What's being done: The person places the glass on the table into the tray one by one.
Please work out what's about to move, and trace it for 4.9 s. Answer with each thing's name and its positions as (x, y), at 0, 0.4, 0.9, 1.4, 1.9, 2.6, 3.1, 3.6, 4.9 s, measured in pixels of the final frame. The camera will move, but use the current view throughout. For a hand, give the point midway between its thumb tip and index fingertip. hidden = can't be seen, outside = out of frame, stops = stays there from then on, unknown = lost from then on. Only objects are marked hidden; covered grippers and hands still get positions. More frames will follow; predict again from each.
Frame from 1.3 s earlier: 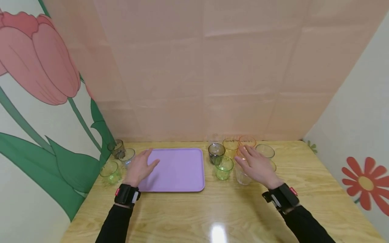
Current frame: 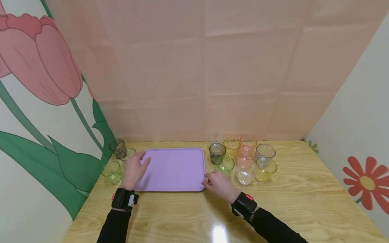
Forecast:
blue glass: (128, 155) (128, 155) (128, 155) (132, 157) (132, 157) (138, 150) (145, 152) stops
left hand: (158, 155) (145, 153) (140, 153) (140, 152) (140, 155) (148, 147) (155, 148) stops

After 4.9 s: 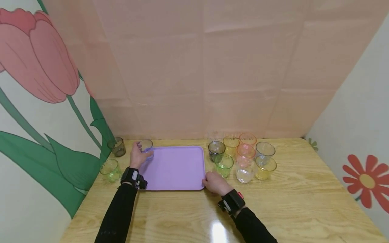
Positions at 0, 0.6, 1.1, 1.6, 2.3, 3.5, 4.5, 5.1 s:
green glass: (111, 171) (111, 171) (111, 171) (111, 171) (111, 171) (112, 170) (126, 160) (139, 162)
left hand: (156, 147) (156, 146) (155, 147) (148, 148) (138, 149) (120, 166) (136, 155) (151, 155)

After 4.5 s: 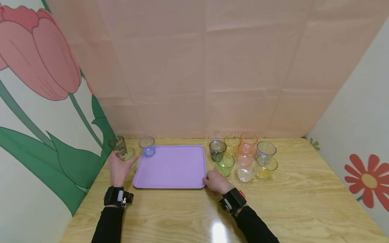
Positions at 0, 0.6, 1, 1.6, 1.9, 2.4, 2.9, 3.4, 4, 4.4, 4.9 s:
green glass: (127, 159) (140, 160) (142, 160) stops
left hand: (137, 154) (152, 154) (154, 155) (155, 156) (155, 156) (152, 151) (135, 145) (126, 145) stops

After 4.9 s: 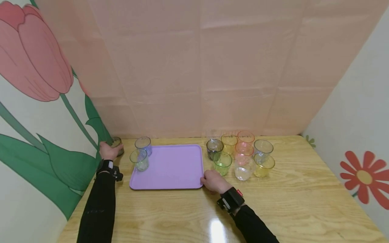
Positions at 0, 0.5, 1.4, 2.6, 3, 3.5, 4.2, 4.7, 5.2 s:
smoky gray glass: (116, 146) (115, 149) (112, 155) (122, 168) (129, 173) (135, 176) stops
left hand: (123, 144) (122, 144) (124, 149) (137, 164) (143, 171) (147, 174) (146, 172) (131, 161) (136, 172)

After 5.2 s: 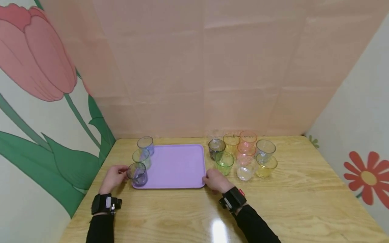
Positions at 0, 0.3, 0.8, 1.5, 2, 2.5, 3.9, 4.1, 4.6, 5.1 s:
green glass: (224, 163) (224, 163) (224, 163) (224, 163) (223, 163) (220, 159) (182, 159) (176, 156) (172, 150) (168, 150)
left hand: (138, 171) (141, 179) stops
right hand: (215, 182) (215, 181) (219, 173) (233, 158) (232, 160) (230, 156) (187, 154) (182, 151) (178, 148) (177, 148)

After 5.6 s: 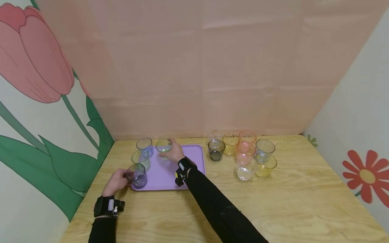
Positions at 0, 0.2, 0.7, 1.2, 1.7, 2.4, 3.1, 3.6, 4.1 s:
right hand: (174, 147) (174, 145) (173, 144) (172, 145) (171, 144) (173, 144) (179, 145) (181, 151) (196, 154)

